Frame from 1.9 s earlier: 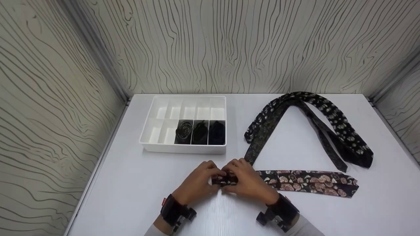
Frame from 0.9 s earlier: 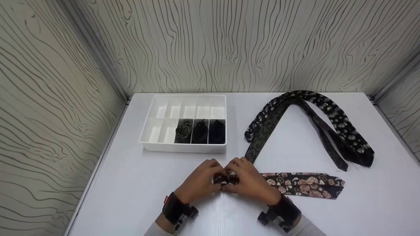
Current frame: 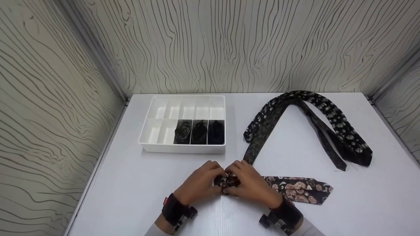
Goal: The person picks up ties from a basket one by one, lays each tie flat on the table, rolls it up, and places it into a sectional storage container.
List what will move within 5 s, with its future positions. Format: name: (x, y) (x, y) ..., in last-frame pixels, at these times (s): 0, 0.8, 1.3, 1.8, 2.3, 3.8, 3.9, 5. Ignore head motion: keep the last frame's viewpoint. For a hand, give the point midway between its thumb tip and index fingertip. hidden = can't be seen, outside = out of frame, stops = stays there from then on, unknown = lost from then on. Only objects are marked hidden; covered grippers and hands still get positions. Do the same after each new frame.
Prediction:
black tie with pink floral pattern: (276, 184) (231, 185) (230, 185) (230, 187) (233, 186) (235, 189) (234, 189) (238, 191)
left hand: (230, 188) (233, 192) (235, 191) (239, 193) (235, 192) (241, 192) stops
right hand: (231, 187) (238, 188) (237, 188) (238, 190) (239, 191) (240, 193) (243, 191) (245, 190)

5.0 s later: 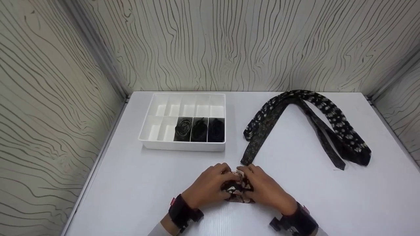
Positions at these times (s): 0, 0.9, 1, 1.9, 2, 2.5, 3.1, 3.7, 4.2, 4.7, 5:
black tie with pink floral pattern: (238, 188) (237, 188) (238, 187) (235, 187) (236, 188) (237, 185) (238, 179) (233, 172) (233, 166) stops
left hand: (240, 192) (242, 192) (242, 192) (242, 193) (242, 193) (242, 184) (235, 181) (242, 176) (239, 172) (236, 174) (238, 176)
right hand: (244, 188) (245, 191) (246, 191) (241, 193) (242, 193) (245, 192) (248, 187) (241, 182) (241, 173) (240, 176) (241, 177)

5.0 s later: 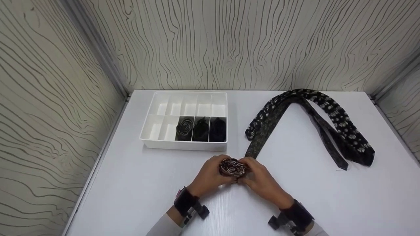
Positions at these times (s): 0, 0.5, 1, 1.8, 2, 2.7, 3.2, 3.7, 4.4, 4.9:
black tie with pink floral pattern: (233, 168) (226, 155) (217, 121) (216, 97) (216, 99) (219, 102) (221, 103) stops
dark brown patterned tie: (289, 100) (289, 100) (289, 100) (289, 100) (289, 100) (289, 100) (289, 100) (289, 100) (290, 100) (283, 108)
left hand: (240, 175) (232, 162) (222, 128) (219, 102) (220, 104) (224, 109) (225, 112) (223, 113) (232, 134) (241, 164)
right hand: (243, 177) (245, 158) (231, 140) (230, 140) (229, 140) (230, 140) (230, 140) (230, 140) (253, 163) (240, 170)

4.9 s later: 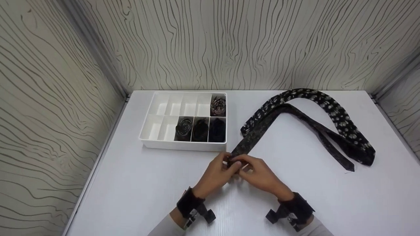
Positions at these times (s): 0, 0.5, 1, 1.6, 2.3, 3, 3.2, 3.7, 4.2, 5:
dark brown patterned tie: (282, 108) (271, 121) (259, 146) (250, 166) (245, 168) (251, 166) (251, 166) (256, 166) stops
left hand: (241, 165) (210, 177) (174, 177) (166, 171) (152, 164) (153, 161) (155, 164) (165, 158) (172, 160) (188, 160)
right hand: (240, 171) (274, 156) (314, 156) (318, 173) (325, 179) (344, 169) (337, 164) (274, 167) (269, 172) (269, 172)

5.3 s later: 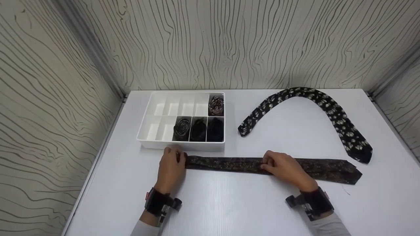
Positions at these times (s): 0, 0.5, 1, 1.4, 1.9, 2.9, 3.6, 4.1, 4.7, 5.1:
dark brown patterned tie: (256, 165) (249, 165) (272, 166) (275, 167) (276, 167) (275, 167) (273, 168) (273, 168) (270, 170) (269, 170)
left hand: (189, 159) (197, 160) (205, 160) (203, 160) (209, 164) (215, 174) (219, 174) (220, 174) (221, 175) (223, 176)
right hand: (267, 171) (257, 172) (229, 175) (222, 175) (212, 168) (216, 173) (220, 174) (222, 174) stops

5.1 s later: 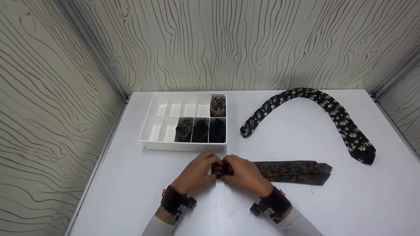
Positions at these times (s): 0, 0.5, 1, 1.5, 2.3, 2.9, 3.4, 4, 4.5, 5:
dark brown patterned tie: (272, 171) (271, 172) (224, 170) (225, 171) (227, 171) (230, 172) stops
left hand: (225, 177) (226, 177) (227, 177) (229, 178) (231, 179) (234, 178) stops
right hand: (227, 177) (228, 177) (229, 178) (231, 178) (232, 178) (234, 178) (235, 177) (236, 177) stops

